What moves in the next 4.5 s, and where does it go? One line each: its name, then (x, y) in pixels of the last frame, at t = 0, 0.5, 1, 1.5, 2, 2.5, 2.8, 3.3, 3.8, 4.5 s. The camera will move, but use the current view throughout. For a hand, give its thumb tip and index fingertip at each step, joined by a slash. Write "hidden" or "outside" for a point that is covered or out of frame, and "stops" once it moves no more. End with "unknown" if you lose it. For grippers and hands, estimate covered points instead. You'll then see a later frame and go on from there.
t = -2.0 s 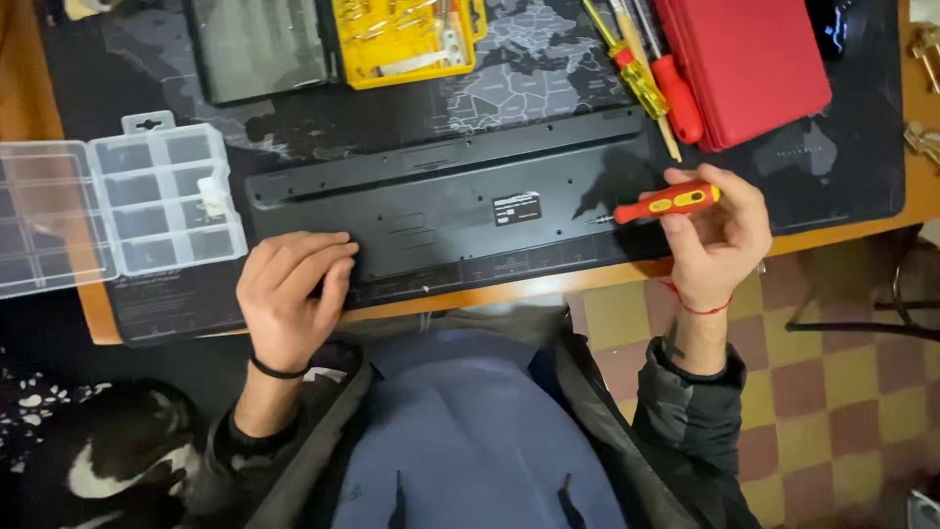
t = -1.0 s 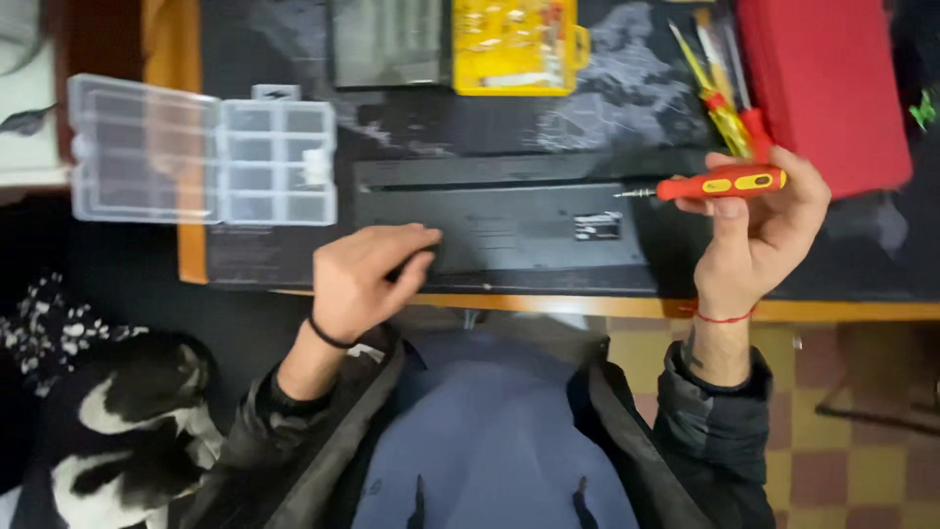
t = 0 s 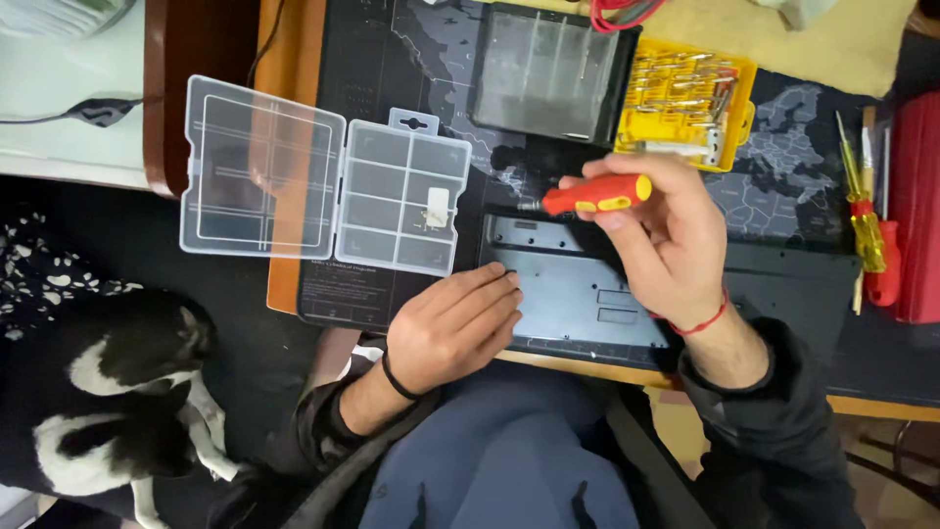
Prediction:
red and yellow screwdriver: (593, 195) (555, 218) (532, 225) (524, 229) (511, 232) stops
right hand: (606, 207)/(611, 168) (577, 220)/(572, 203) (553, 229)/(541, 212) (548, 225)/(532, 215) (519, 241)/(505, 214) (525, 236)/(493, 233) (503, 249)/(494, 238) (503, 254)/(498, 239) (505, 248)/(499, 246) (502, 258)/(502, 229)

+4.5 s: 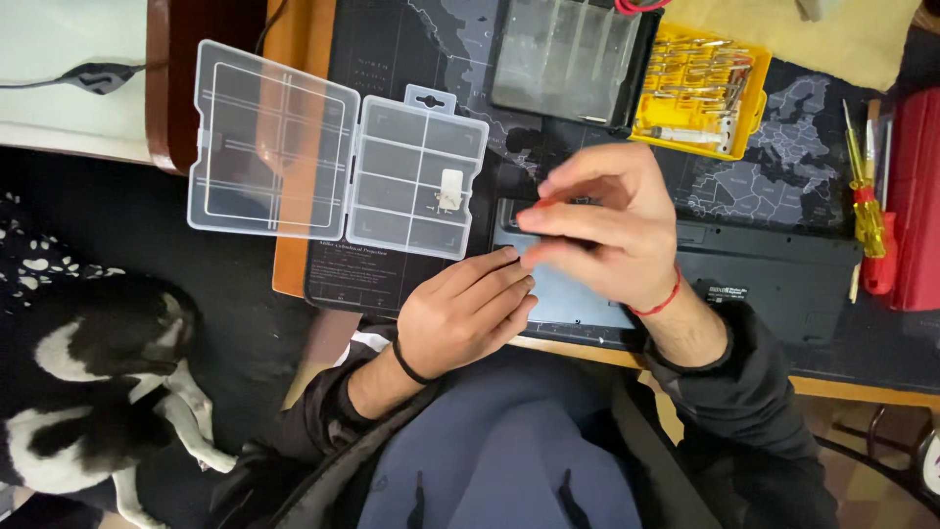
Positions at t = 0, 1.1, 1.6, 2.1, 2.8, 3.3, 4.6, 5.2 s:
red and yellow screwdriver: (538, 212) (540, 224) (548, 212) (548, 213) (563, 201) (640, 155) (652, 169) (637, 186)
left hand: (531, 294)/(529, 280) (532, 293)/(532, 280) (529, 293)/(532, 282) (531, 292)/(532, 282) (533, 297)/(535, 287) (516, 256)/(526, 236) (447, 172)/(445, 174) (489, 230)/(489, 211)
right hand: (526, 241)/(529, 212) (541, 233)/(538, 208) (545, 223)/(540, 206) (543, 217)/(547, 183) (554, 208)/(576, 159) (640, 161)/(692, 100) (654, 174)/(705, 121) (634, 198)/(668, 145)

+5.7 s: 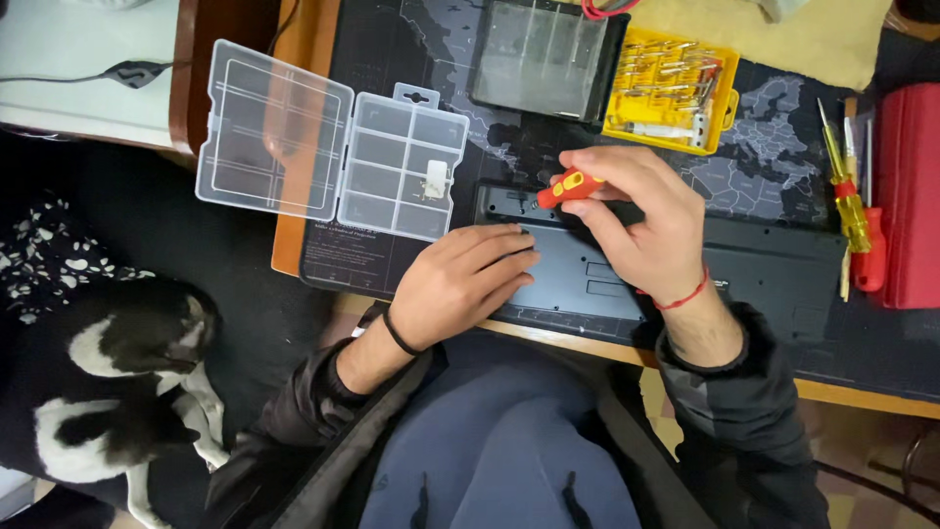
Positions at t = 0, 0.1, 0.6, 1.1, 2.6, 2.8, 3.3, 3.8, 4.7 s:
red and yellow screwdriver: (568, 188) (564, 191) (543, 197) (537, 202) (538, 219) (533, 215) (546, 209) stops
right hand: (566, 195)/(573, 154) (560, 195)/(564, 156) (549, 199)/(540, 176) (543, 209)/(530, 189) (536, 215)/(519, 203) (532, 210)/(525, 194) (548, 205)/(531, 179) (543, 216)/(525, 194) (536, 213)/(543, 185)

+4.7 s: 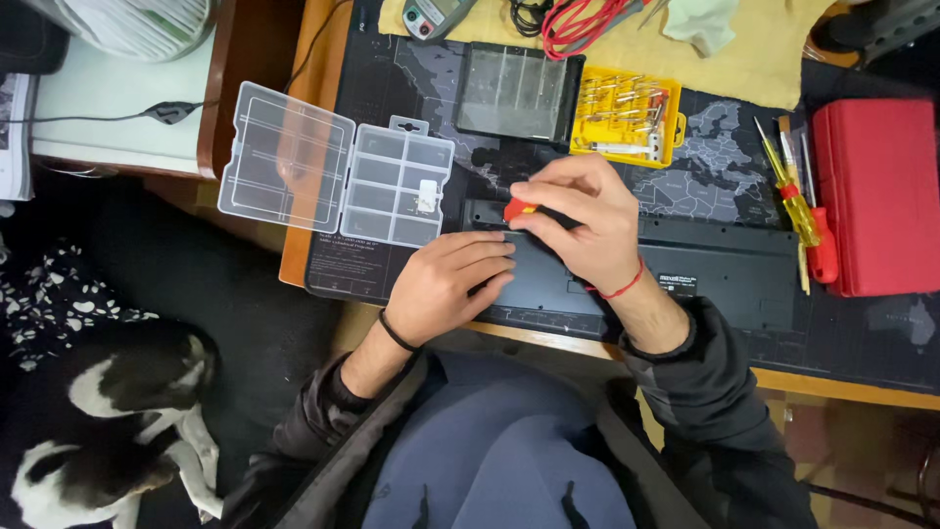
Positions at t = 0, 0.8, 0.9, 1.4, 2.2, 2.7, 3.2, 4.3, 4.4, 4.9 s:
red and yellow screwdriver: (519, 209) (519, 206) (517, 204) (529, 194) (558, 166) (584, 154) (578, 167) (576, 188) (573, 192) (563, 194)
left hand: (512, 271)/(510, 265) (512, 271)/(511, 263) (513, 272)/(511, 264) (512, 272)/(511, 265) (500, 258)/(509, 245) (518, 212)/(518, 195) (422, 170)/(423, 172) (526, 268)/(528, 255) (526, 269)/(526, 254) (522, 262)/(523, 255)
right hand: (514, 210)/(517, 182) (513, 213)/(517, 181) (516, 205)/(515, 179) (527, 199)/(525, 173) (566, 171)/(583, 132) (597, 154)/(626, 112) (595, 169)/(623, 126) (576, 194)/(588, 153) (570, 199)/(580, 162) (569, 200)/(570, 171)

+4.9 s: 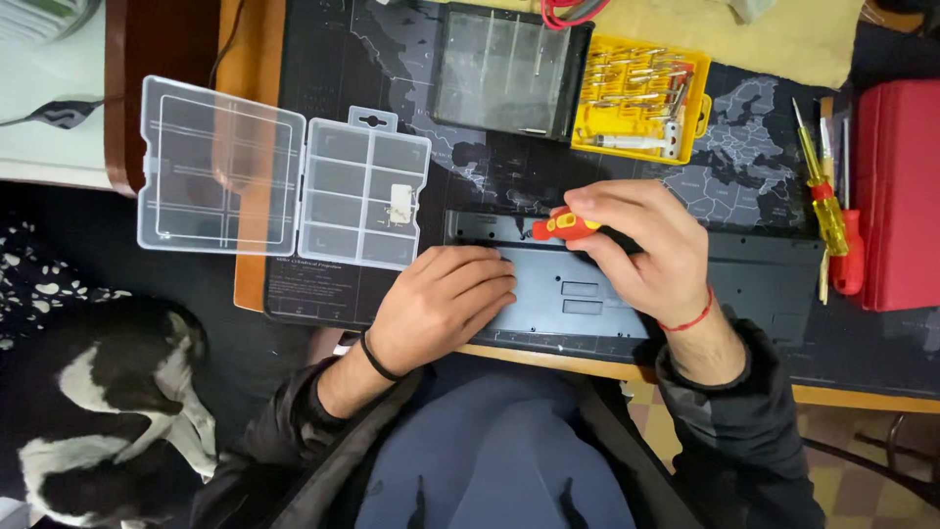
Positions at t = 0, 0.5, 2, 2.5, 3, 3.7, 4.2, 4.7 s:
red and yellow screwdriver: (562, 225) (554, 228) (544, 252) (537, 249) (537, 251) (550, 245) stops
right hand: (570, 232)/(572, 198) (562, 237)/(560, 209) (546, 250)/(536, 240) (537, 255)/(529, 250) (539, 249)/(531, 233) (543, 253)/(547, 246) (551, 248)/(554, 233) (549, 245)/(551, 225)

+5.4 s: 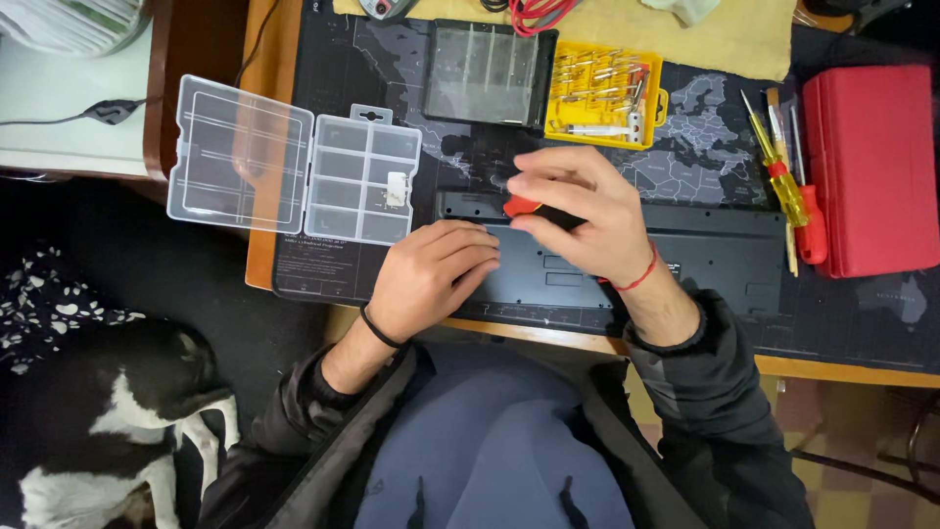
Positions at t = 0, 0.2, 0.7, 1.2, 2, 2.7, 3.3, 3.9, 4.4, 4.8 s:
red and yellow screwdriver: (521, 203) (526, 197) (534, 188) (545, 180) (587, 166) (584, 173) (609, 151) (641, 158) (618, 171) (606, 181)
left hand: (501, 255)/(499, 249) (497, 260)/(500, 254) (501, 257)/(499, 251) (495, 257)/(500, 249) (465, 209)/(470, 205) (363, 165)/(356, 172) (411, 192)/(401, 195) (528, 219)/(535, 191) (532, 221)/(536, 219) (524, 217)/(537, 219)
right hand: (517, 209)/(510, 179) (525, 200)/(523, 168) (527, 193)/(533, 157) (540, 188)/(553, 148) (593, 167)/(625, 115) (588, 182)/(618, 137) (620, 161)/(654, 106) (635, 175)/(672, 120) (617, 188)/(641, 147) (600, 197)/(619, 163)

